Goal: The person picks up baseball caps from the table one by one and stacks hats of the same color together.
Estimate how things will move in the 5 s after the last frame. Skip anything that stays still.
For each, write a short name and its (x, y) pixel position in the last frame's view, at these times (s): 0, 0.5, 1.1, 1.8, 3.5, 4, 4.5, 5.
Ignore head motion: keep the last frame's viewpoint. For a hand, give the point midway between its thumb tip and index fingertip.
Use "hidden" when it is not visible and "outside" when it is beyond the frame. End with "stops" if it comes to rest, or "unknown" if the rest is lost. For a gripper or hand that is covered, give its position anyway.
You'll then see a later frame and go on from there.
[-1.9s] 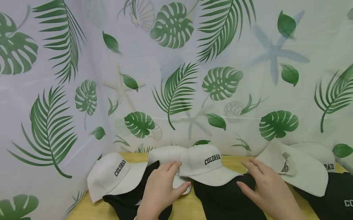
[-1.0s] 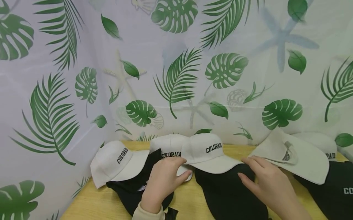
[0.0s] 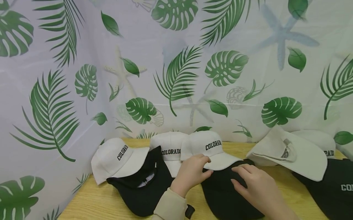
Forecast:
black baseball cap: (227, 190) (227, 190) (232, 188) (235, 190) (266, 201) (267, 198) stops
left hand: (214, 162) (226, 164) (226, 165) (231, 178) (247, 166) (250, 158) (254, 158) (249, 158)
right hand: (232, 170) (242, 179) (241, 205) (244, 206) unknown

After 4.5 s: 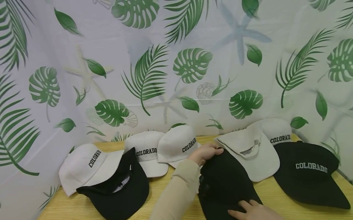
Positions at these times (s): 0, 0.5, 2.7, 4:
white COLORADO baseball cap: (179, 145) (179, 145) (180, 142) (177, 171)
left hand: (224, 148) (219, 149) (180, 148) (162, 173)

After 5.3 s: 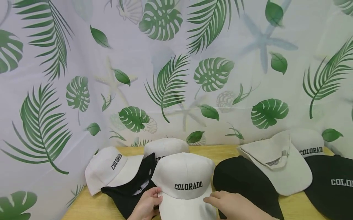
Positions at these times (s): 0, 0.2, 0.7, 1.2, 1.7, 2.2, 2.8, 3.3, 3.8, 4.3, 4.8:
white COLORADO baseball cap: (185, 185) (188, 186) (189, 190) (191, 190) (190, 197) (187, 201) (187, 200) (188, 193) stops
left hand: (171, 187) (172, 189) (173, 189) (175, 187) (170, 184) (173, 178) (188, 161) (190, 151) (186, 164) (184, 173) (164, 170)
right hand: (211, 205) (206, 206) (202, 212) (211, 202) (209, 210) outside outside outside stops

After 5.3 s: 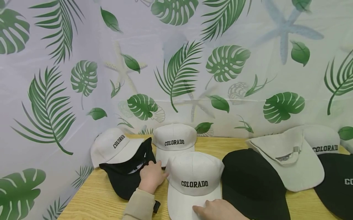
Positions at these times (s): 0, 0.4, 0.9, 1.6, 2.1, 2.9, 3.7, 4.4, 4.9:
white COLORADO baseball cap: (195, 184) (195, 184) (195, 184) (188, 186) (186, 190) (186, 184) stops
black COLORADO baseball cap: (130, 170) (136, 169) (154, 148) (171, 133) (195, 140) (242, 157) (262, 174) (271, 178) (266, 180)
left hand: (170, 165) (169, 160) (158, 150) (150, 143) (172, 149) (213, 164) (231, 181) (235, 186) (235, 186)
right hand: (201, 214) (201, 214) (201, 214) (196, 215) (200, 209) (286, 161) unknown

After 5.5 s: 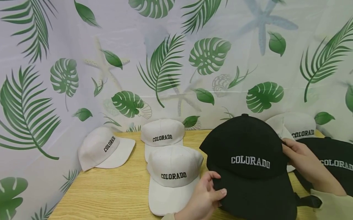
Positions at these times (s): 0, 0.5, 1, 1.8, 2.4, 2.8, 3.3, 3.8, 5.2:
black COLORADO baseball cap: (249, 167) (242, 172) (240, 174) (236, 172) (237, 175) (238, 176) (241, 176) (241, 175) (244, 177)
white COLORADO baseball cap: (280, 131) (280, 131) (280, 131) (280, 131) (280, 131) (280, 131) (280, 131) (280, 131) (270, 140)
left hand: (224, 177) (225, 177) (225, 183) (222, 181) (222, 182) (221, 177) (222, 177) (222, 176) (217, 172)
right hand: (272, 143) (264, 153) (264, 157) unknown

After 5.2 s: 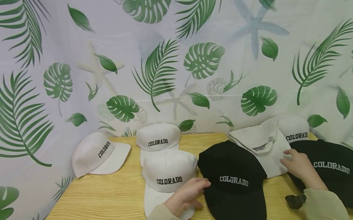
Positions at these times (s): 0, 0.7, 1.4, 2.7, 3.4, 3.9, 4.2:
white COLORADO baseball cap: (264, 145) (267, 146) (286, 128) (241, 135) (185, 147) (187, 154) (184, 151)
left hand: (213, 176) (214, 176) (215, 177) (200, 164) (187, 160) (193, 159) (180, 157)
right hand: (280, 152) (289, 149) (314, 136) (274, 145) (210, 168) (203, 176) (205, 175)

